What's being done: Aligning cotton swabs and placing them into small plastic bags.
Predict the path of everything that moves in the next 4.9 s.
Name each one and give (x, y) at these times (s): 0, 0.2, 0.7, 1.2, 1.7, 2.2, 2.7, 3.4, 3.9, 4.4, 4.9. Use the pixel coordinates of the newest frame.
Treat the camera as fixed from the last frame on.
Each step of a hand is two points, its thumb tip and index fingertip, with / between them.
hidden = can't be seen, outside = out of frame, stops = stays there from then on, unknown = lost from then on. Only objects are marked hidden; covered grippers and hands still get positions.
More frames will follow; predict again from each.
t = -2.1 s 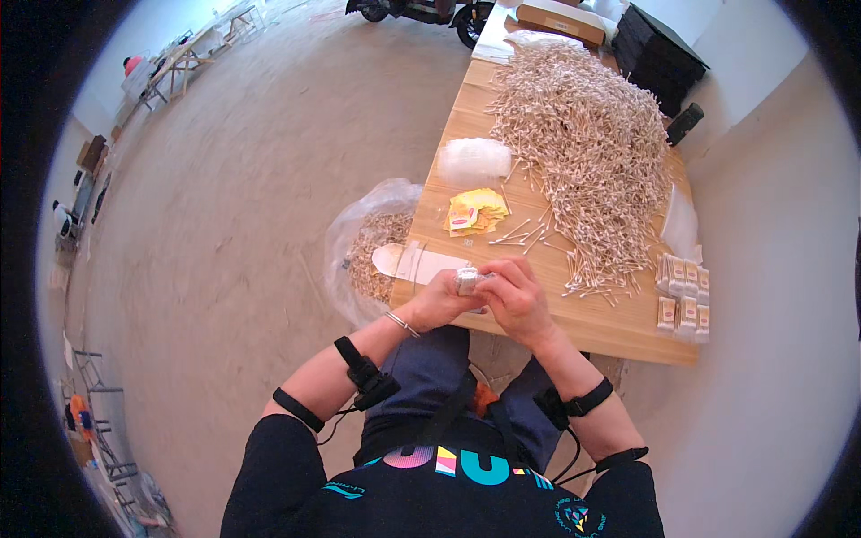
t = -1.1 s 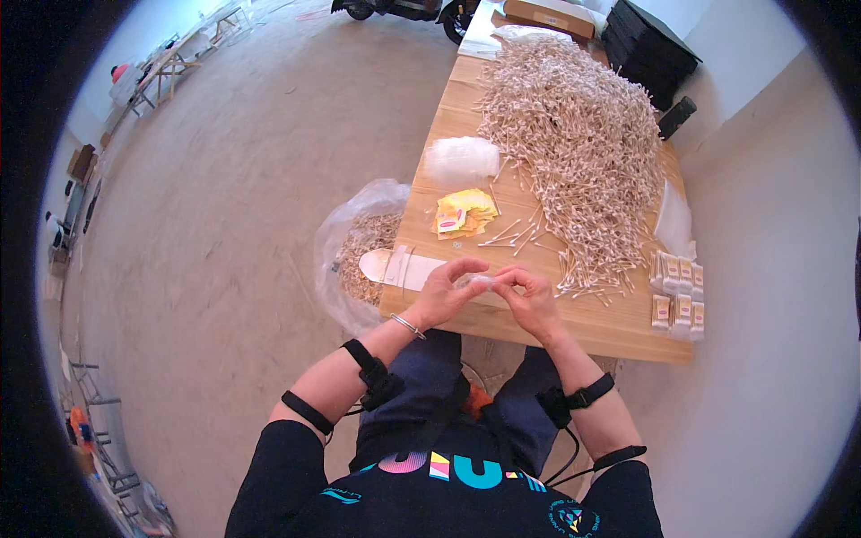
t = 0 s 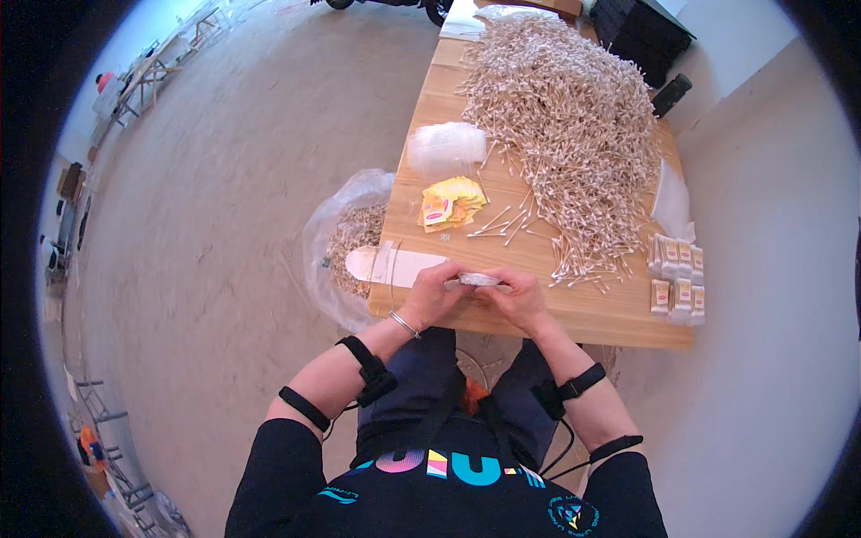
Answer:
left hand: (469, 288)/(473, 271) (467, 288)/(470, 272) (476, 289)/(477, 269) (470, 277)/(472, 269) (460, 286)/(472, 272) (469, 279)/(472, 264) (472, 270)/(469, 269) stops
right hand: (480, 291)/(480, 273) (483, 288)/(483, 274) (490, 287)/(488, 272) (494, 282)/(488, 269) (498, 286)/(488, 273) (487, 282)/(485, 265) (482, 270)/(484, 272) stops

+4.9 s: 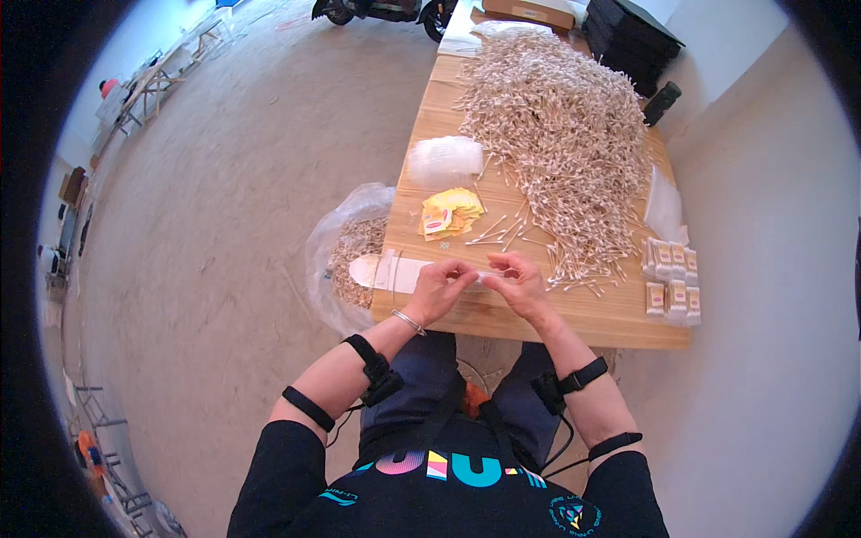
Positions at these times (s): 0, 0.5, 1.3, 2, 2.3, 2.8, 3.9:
small filled bag of cotton swabs: (480, 280) (479, 278) (478, 281) (492, 297) (488, 303) (496, 305) (657, 298)
left hand: (473, 276)/(471, 273) (475, 272)/(473, 274) (460, 283)/(469, 278) (487, 309)/(501, 283) (498, 321)/(511, 298) (498, 326)/(511, 296) (448, 307)/(452, 296)
right hand: (485, 277)/(491, 275) (487, 273)/(487, 274) (498, 289)/(491, 279) (489, 273)/(485, 281) (484, 281)/(480, 286) (494, 281)/(495, 291) (646, 316)/(635, 317)

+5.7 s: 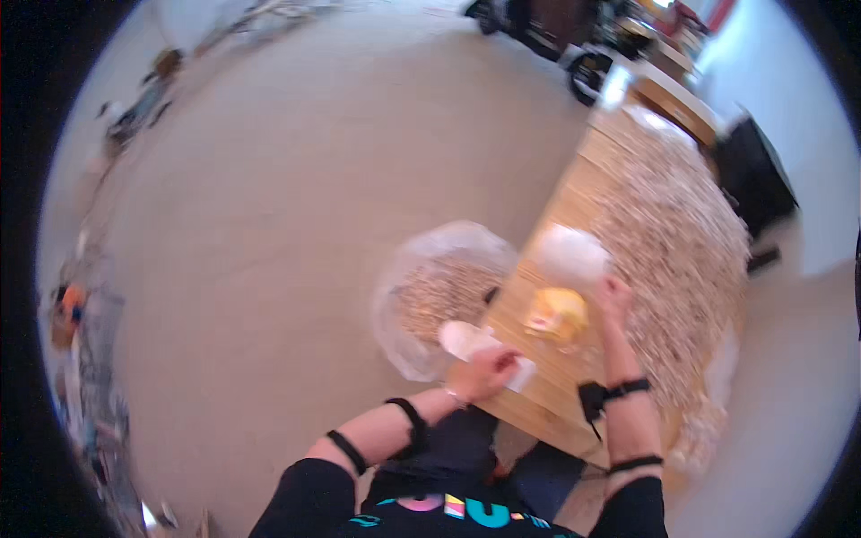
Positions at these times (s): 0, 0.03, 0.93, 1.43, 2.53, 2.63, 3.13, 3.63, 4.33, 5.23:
small empty clear plastic bag: (601, 273) (597, 274) (484, 317) (440, 301) (427, 299) (428, 297) (435, 297) (435, 304) (442, 325) (445, 325)
left hand: (515, 367)/(517, 355) (514, 367)/(515, 354) (488, 310)/(491, 309) (439, 321)/(440, 316) (444, 314)/(422, 298) (446, 315)/(423, 299) (449, 316)/(430, 310) (437, 315)/(439, 320) (460, 340)/(459, 347) (455, 338)/(455, 343)
right hand: (596, 282)/(595, 284) (597, 282)/(593, 284) (486, 316)/(494, 317) (455, 306)/(464, 304) (460, 314)/(460, 310) (459, 315)/(459, 311) (464, 311)/(465, 310) (463, 314)/(464, 314) (477, 322)/(476, 319) (477, 317)/(478, 320)

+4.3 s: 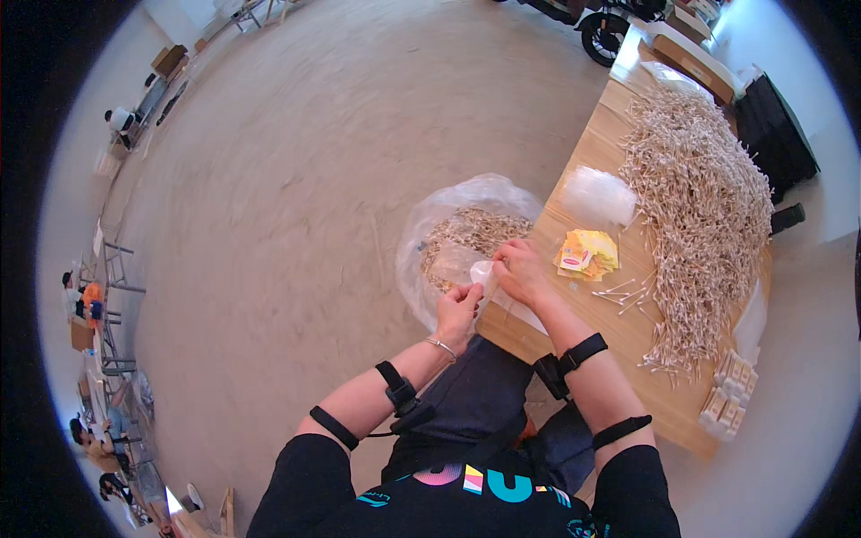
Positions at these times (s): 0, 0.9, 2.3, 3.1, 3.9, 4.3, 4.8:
left hand: (481, 283)/(481, 292) (476, 282)/(476, 289) (483, 291)/(478, 297) (574, 341)/(590, 317) (568, 337)/(576, 332) (579, 338)/(594, 328) (583, 342)/(592, 334)
right hand: (497, 264)/(497, 262) (497, 260)/(499, 264) (500, 263)/(500, 264) (592, 336)/(593, 326) (612, 322)/(610, 316) (642, 354)/(661, 346) (617, 318)/(625, 303)

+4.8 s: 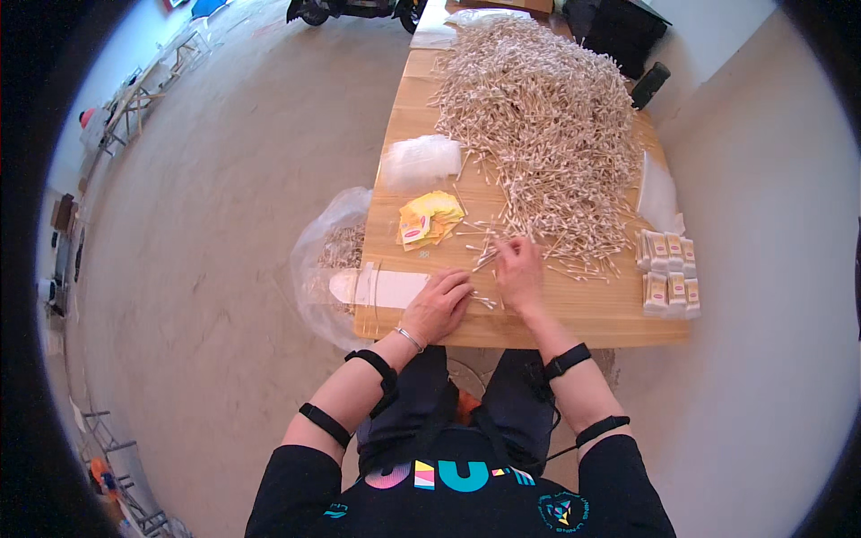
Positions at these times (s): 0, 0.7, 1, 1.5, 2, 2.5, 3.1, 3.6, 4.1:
left hand: (467, 299)/(470, 288) (464, 301)/(465, 273) (467, 303)/(462, 268) (467, 303)/(463, 267) (469, 301)/(459, 259) (475, 303)/(466, 263) (470, 296)/(453, 256) stops
right hand: (496, 261)/(496, 243) (482, 271)/(484, 270) (500, 238)/(504, 230) (488, 244)/(485, 235) (480, 273)/(473, 268) (533, 258)/(533, 250) (504, 267)/(506, 262) (479, 268)/(466, 248) (484, 272)/(483, 266)

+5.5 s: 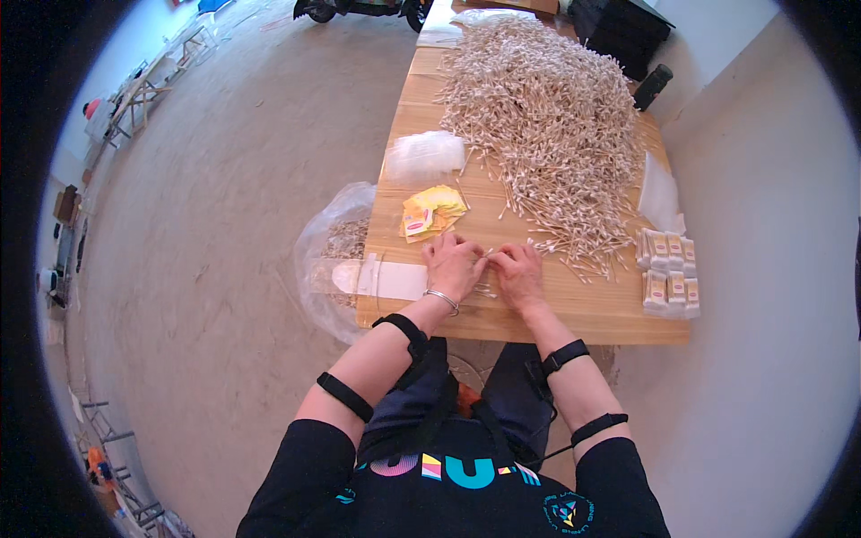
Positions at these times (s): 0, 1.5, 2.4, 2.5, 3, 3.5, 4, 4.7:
small bunch of cotton swabs: (482, 276) (472, 277) (466, 276) (465, 275) (453, 260) (451, 271) (453, 272) (453, 260)
left hand: (487, 262)/(477, 254) (464, 282)/(451, 249) (437, 261)/(436, 241) (438, 261)/(438, 241) (426, 252)/(433, 239) stops
right hand: (493, 265)/(491, 260) (461, 233)/(455, 223) (490, 271)/(499, 251) (487, 270)/(496, 250) (442, 294)/(461, 246) (440, 299)/(459, 250) (444, 298)/(460, 251) (442, 290)/(461, 242)

